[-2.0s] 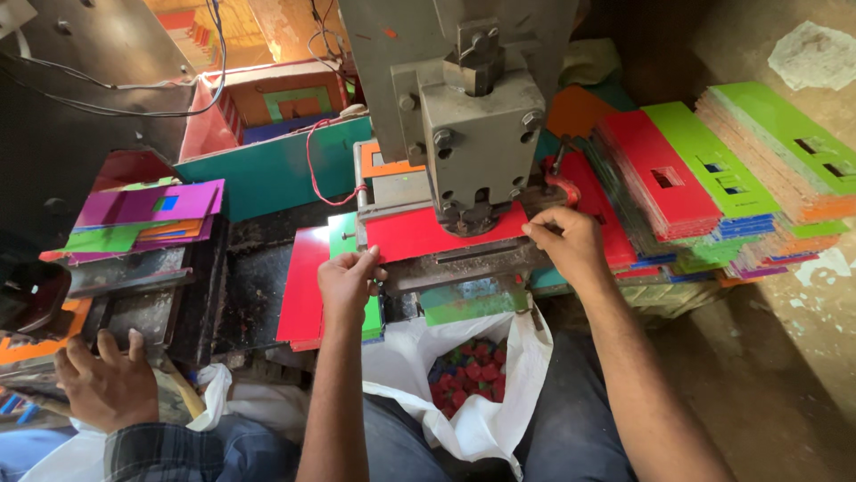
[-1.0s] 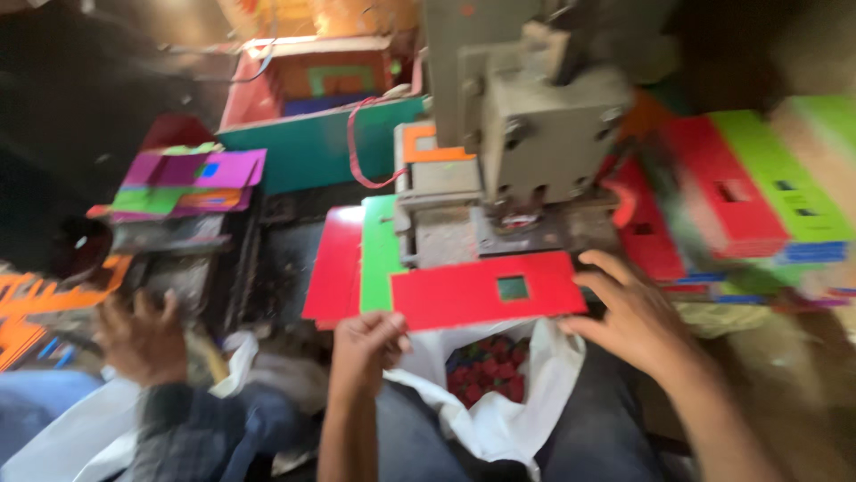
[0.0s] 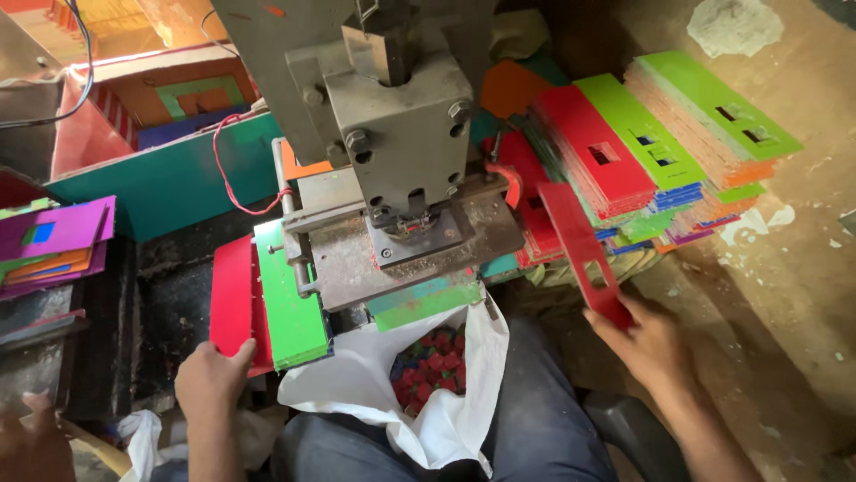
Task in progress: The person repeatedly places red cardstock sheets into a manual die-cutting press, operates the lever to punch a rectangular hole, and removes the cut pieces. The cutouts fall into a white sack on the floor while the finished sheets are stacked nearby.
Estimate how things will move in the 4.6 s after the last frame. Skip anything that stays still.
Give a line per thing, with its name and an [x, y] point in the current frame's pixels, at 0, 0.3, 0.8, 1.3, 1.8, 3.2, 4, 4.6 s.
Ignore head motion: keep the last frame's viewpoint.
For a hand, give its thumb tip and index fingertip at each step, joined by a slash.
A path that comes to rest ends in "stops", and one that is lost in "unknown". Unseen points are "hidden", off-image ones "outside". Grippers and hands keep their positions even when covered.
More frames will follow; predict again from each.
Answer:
red cardstock sheet: [583, 254] [528, 193] stops
red cardstock sheet: [235, 303] [187, 296] [311, 335] [314, 294] [308, 277] [300, 256] [380, 234] [380, 235]
left hand: [253, 344]/[220, 357] [210, 362]/[191, 368] [269, 420]/[239, 369] [263, 359]/[250, 303] [243, 333]/[222, 316] [232, 316]/[221, 301] [331, 300]/[305, 271] [330, 302]/[302, 274]
right hand: [591, 316]/[607, 293] [525, 243]/[555, 244] [519, 248]/[526, 231] [410, 282]/[399, 262] [397, 271]/[394, 254] [395, 288]/[398, 252] [474, 249]/[472, 219] [523, 270]/[531, 268]

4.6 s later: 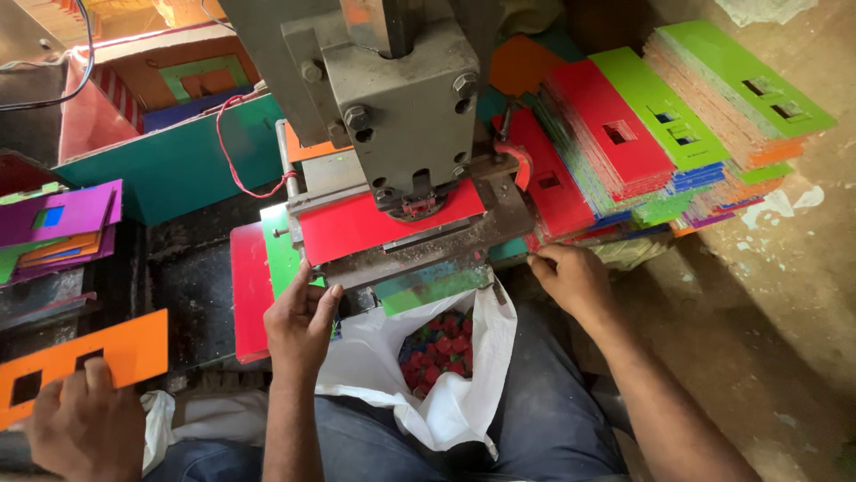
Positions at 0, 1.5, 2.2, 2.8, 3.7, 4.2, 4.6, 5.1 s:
red cardstock sheet: [388, 222] [389, 219] [384, 223] [384, 220] [383, 220] [437, 342] [524, 344] [630, 254]
left hand: [337, 289]/[309, 260] [329, 281]/[308, 256] [308, 250]/[315, 263] [307, 249]/[316, 261] [308, 250]/[317, 265] [340, 366]/[348, 382] [268, 351]/[265, 349] [269, 328]/[244, 314]
right hand: [532, 260]/[540, 258] [535, 264]/[557, 274] [473, 202]/[476, 184] [473, 200]/[472, 185] [472, 202]/[472, 186] [504, 362]/[490, 301] [572, 403]/[560, 331] [626, 323]/[652, 281]

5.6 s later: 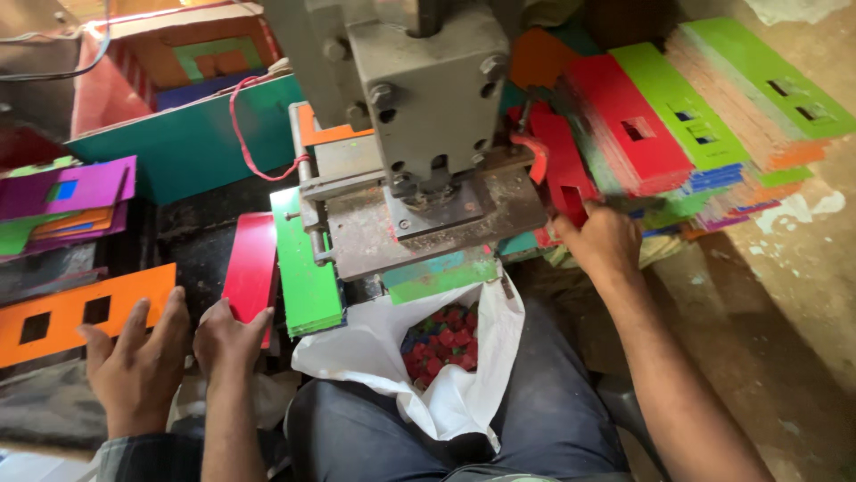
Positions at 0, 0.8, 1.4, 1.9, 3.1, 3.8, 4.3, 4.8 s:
red cardstock sheet: [250, 268] [358, 302] [322, 252] [312, 229] [363, 216] [393, 209] stops
left hand: [269, 312]/[236, 309] [327, 367]/[310, 314] [291, 299]/[272, 252] [262, 268]/[242, 259] [308, 290]/[287, 251] [348, 286]/[318, 240] stops
right hand: [554, 216]/[581, 211] [469, 284]/[470, 242] [421, 250]/[416, 229] [412, 234]/[415, 224] [453, 240]/[465, 209] [496, 221]/[493, 200] stops

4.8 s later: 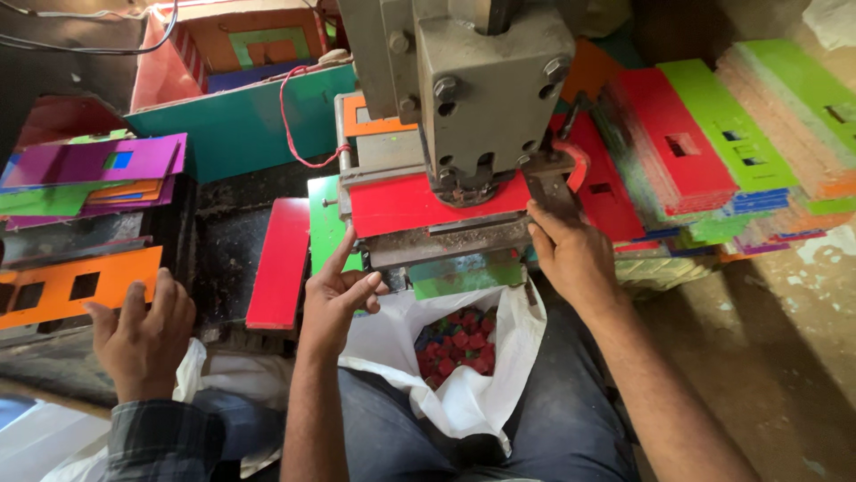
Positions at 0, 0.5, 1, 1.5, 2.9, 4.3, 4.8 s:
red cardstock sheet: [435, 202] [437, 198] [434, 195] [431, 197] [430, 200] [641, 207] [596, 160]
left hand: [378, 277]/[352, 230] [380, 276]/[352, 226] [379, 274]/[354, 224] [379, 272]/[352, 224] [360, 216]/[367, 233] [300, 313]/[258, 304] [268, 314]/[233, 318]
right hand: [532, 227]/[531, 203] [534, 226]/[532, 200] [535, 224]/[534, 199] [532, 222]/[531, 198] [528, 201]/[529, 195] [618, 289]/[654, 246] [588, 219]/[602, 214]

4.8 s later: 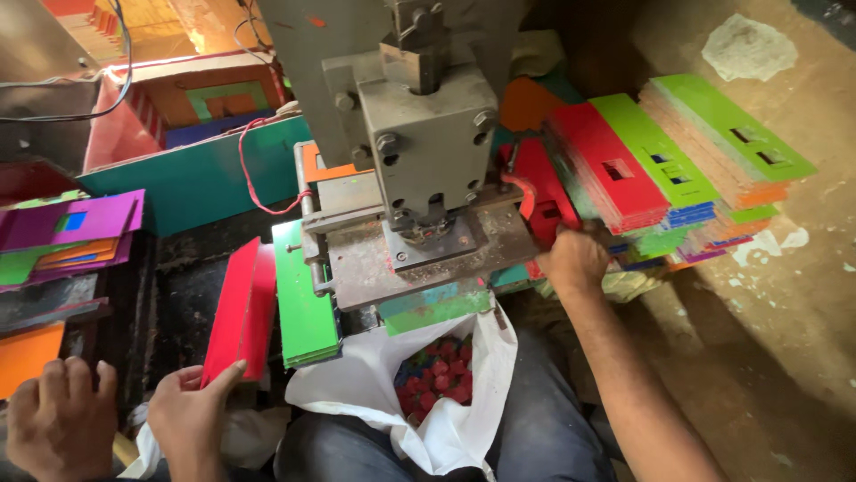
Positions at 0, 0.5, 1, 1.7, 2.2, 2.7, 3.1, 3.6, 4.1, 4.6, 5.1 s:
red cardstock sheet: [546, 190] [541, 211] stops
red cardstock sheet: [233, 313] [289, 321] [322, 297] [316, 262] [312, 254] [315, 256] [331, 253] [386, 241] [393, 241] stops
left hand: [237, 363]/[200, 371] [248, 413]/[199, 385] [272, 359]/[246, 324] [247, 317]/[235, 303] [264, 323]/[238, 297] [266, 328]/[240, 300] [282, 328]/[253, 294] [352, 323]/[317, 281] stops
right hand: [547, 244]/[559, 238] [533, 237]/[541, 219] [415, 290]/[405, 268] [400, 267]/[398, 254] [400, 287]/[401, 247] [398, 288]/[402, 247] [415, 289]/[418, 251] [464, 266]/[467, 231] [467, 256]/[471, 228] [470, 245]/[473, 228] [469, 243]/[471, 224]

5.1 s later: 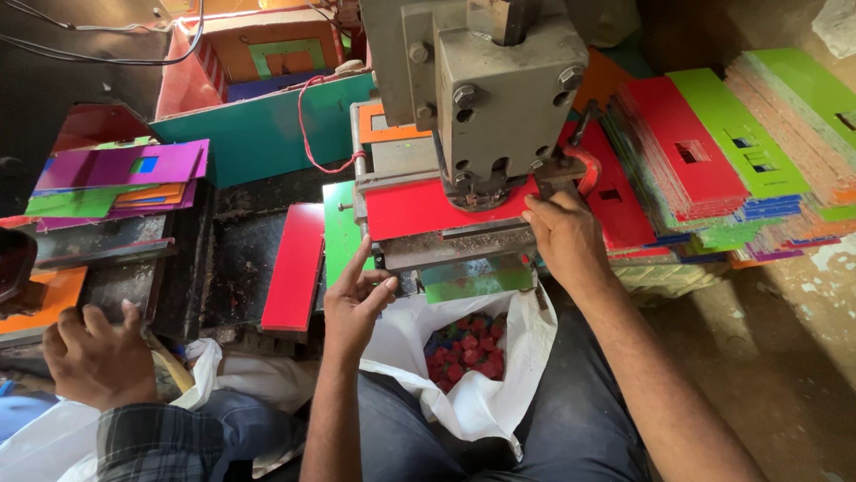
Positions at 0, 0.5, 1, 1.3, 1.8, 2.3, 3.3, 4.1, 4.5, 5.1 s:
red cardstock sheet: [449, 206] [450, 205] [449, 205] [449, 207] [452, 207] [419, 203] [476, 247] [671, 172] [606, 178] [599, 167]
left hand: [394, 283]/[366, 238] [394, 283]/[366, 237] [393, 280]/[366, 238] [380, 264]/[367, 237] [372, 219]/[376, 235] [396, 209]/[400, 225] [397, 253]/[396, 268] [315, 301]/[282, 281] [322, 320]/[281, 289] [296, 324]/[251, 305]
right hand: [524, 216]/[528, 197] [525, 215]/[530, 196] [525, 215]/[529, 197] [524, 217]/[528, 200] [522, 216]/[528, 192] [391, 234]/[402, 222] [485, 277]/[485, 235] [637, 271]/[672, 232] [596, 230]/[625, 208] [595, 189]/[609, 185]

